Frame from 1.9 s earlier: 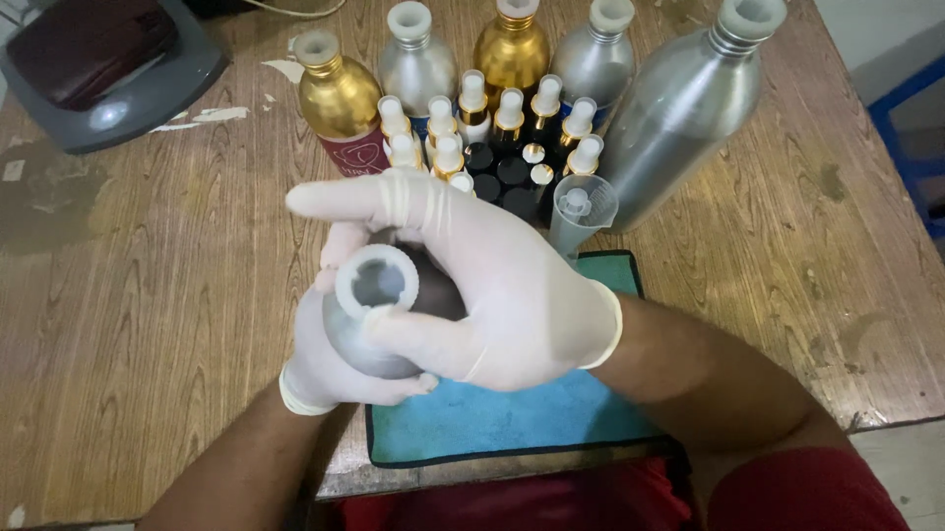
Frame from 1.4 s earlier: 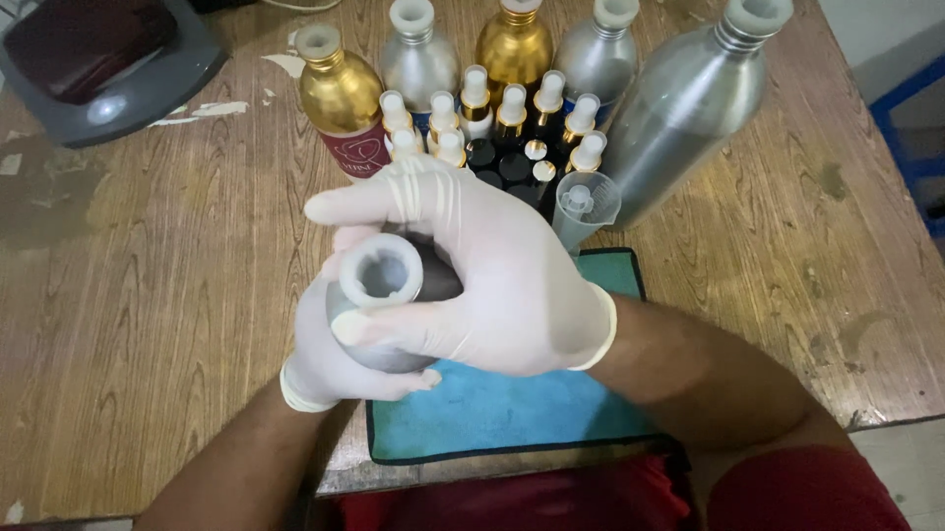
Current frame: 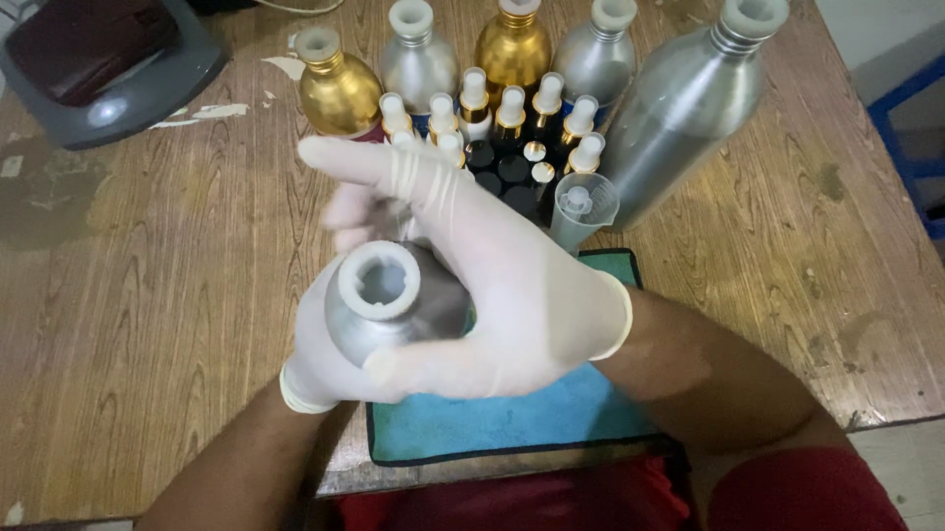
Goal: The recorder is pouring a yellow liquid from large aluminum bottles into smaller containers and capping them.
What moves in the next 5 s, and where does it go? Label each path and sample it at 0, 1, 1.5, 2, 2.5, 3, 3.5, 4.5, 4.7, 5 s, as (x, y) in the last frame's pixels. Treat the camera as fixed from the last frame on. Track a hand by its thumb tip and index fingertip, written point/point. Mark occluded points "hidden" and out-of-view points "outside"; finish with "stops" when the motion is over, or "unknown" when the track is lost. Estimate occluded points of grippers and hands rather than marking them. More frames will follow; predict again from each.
large aluminum bottle: (402, 310) (390, 315) (388, 314) (383, 323) (329, 263) (311, 174) (324, 170) (331, 178) stops
white plastic bottle cap: (380, 280) (367, 277) (365, 274) (361, 277) (249, 206) (253, 83) (267, 77) stops
large aluminum bottle: (682, 122) (682, 122) (682, 122) (682, 122) (682, 122) (682, 122) (678, 118) (682, 114) (682, 124) (763, 165)
white plastic bottle cap: (754, 13) (754, 13) (754, 13) (754, 13) (754, 13) (754, 13) (753, 16) (756, 19) (749, 23) (875, 48)
left hand: (425, 384)/(415, 266) (420, 385)/(410, 258) (425, 382)/(411, 259) (423, 384)/(408, 258) (391, 326)/(320, 204) (378, 223)/(287, 150) (387, 216)/(308, 149) (374, 251)/(260, 182) (446, 244)/(402, 166) (578, 218)/(630, 112)
right hand: (390, 344)/(336, 164) (383, 307)/(356, 260) (376, 308)/(407, 286) (373, 307)/(374, 288) (484, 218)/(485, 66) (673, 122)/outside (643, 163)/(762, 65) (627, 162)/(708, 93) (629, 163)/(709, 101) (682, 212)/(765, 107)

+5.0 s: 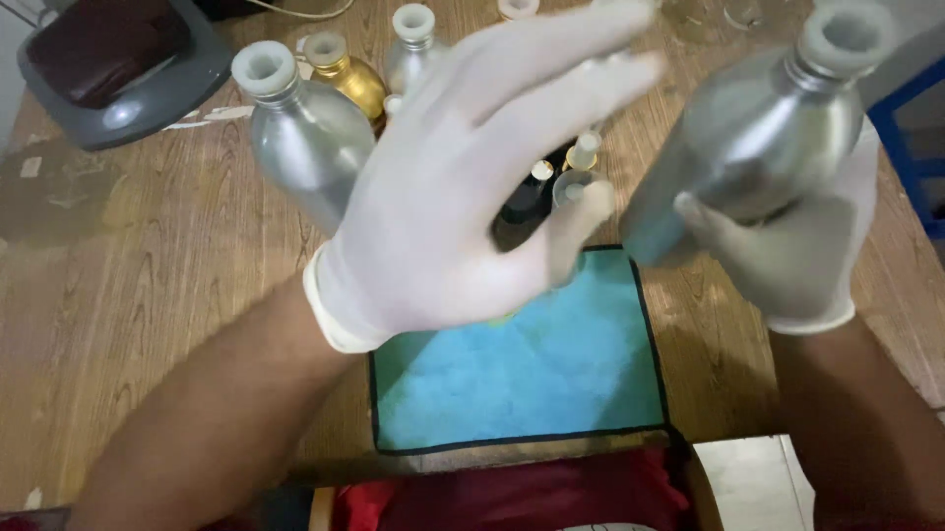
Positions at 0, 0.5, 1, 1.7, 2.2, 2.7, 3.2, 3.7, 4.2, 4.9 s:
large aluminum bottle: (746, 152) (710, 308) (689, 294) (683, 299) (690, 299) (701, 292) (698, 304) (698, 302) (707, 302) (662, 296)
white plastic bottle cap: (848, 37) (781, 250) (789, 225) (772, 220) (771, 224) (779, 226) (780, 230) (788, 224) (799, 184) (448, 286)
left hand: (566, 202)/(611, 96) (750, 251)/(851, 232) (729, 221)/(835, 206) (796, 284)/(814, 163) (755, 256)/(828, 89) (772, 267)/(846, 118) (762, 274)/(835, 148) (766, 269)/(822, 171) (742, 229)/(822, 151) (442, 309)/(455, 273)
right hand: (673, 203)/(752, 100) (637, 303)/(674, 180) (649, 344)/(669, 219) (656, 334)/(657, 248) (640, 329)/(655, 233) (648, 342)/(657, 227) (654, 348)/(675, 216) (654, 347)/(657, 246) (646, 347)/(661, 242) (646, 371)/(648, 230)

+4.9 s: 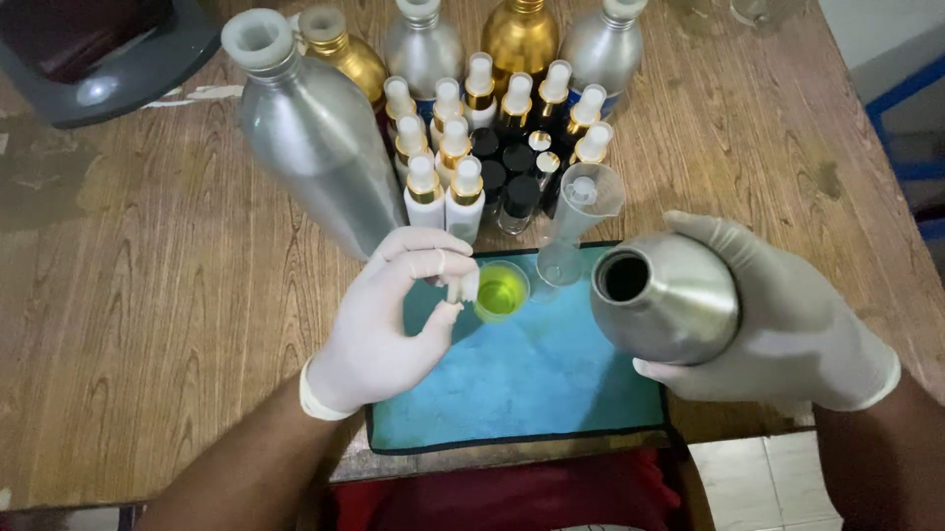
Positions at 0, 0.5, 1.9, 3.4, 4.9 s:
large aluminum bottle: (679, 299) (678, 291) (665, 284) stops
right hand: (657, 374)/(663, 230) (658, 364)/(673, 215) (643, 348)/(644, 230) (643, 350)/(643, 232) (638, 353)/(642, 220)

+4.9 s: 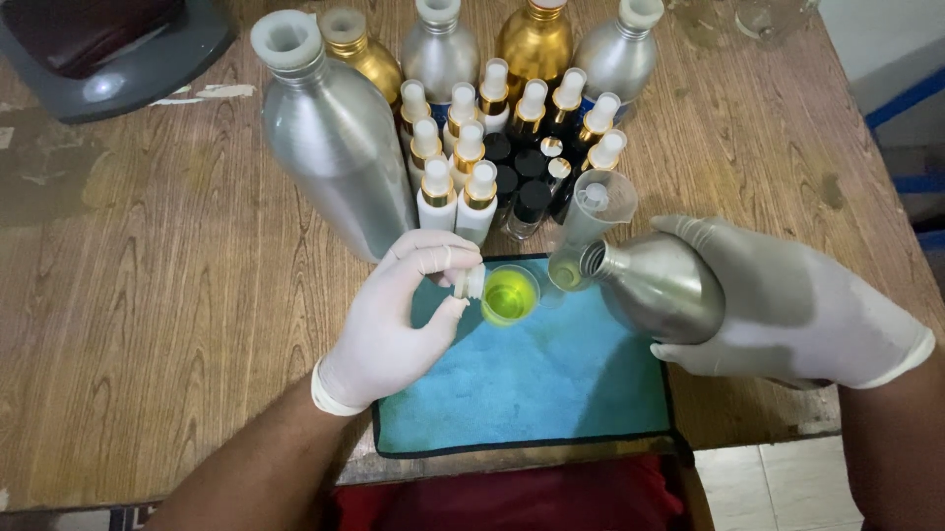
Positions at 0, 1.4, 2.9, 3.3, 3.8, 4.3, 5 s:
large aluminum bottle: (676, 289) (699, 294) hidden hidden hidden (717, 291) (744, 276)
white plastic bottle cap: (468, 280) (457, 268) hidden hidden hidden (799, 211) (814, 226)
left hand: (457, 300)/(472, 260) (447, 288)/(461, 240) (823, 244)/(826, 195) (871, 254)/(854, 198) (833, 228)/(837, 186) (676, 201)/(706, 131) (842, 290)/(918, 147)
right hand: (650, 357)/(653, 225) (680, 376)/(682, 226) (754, 281)/(709, 200) (753, 261)/(713, 178) (718, 239)/(692, 165) (675, 270)/(675, 207) (652, 333)/(690, 222)

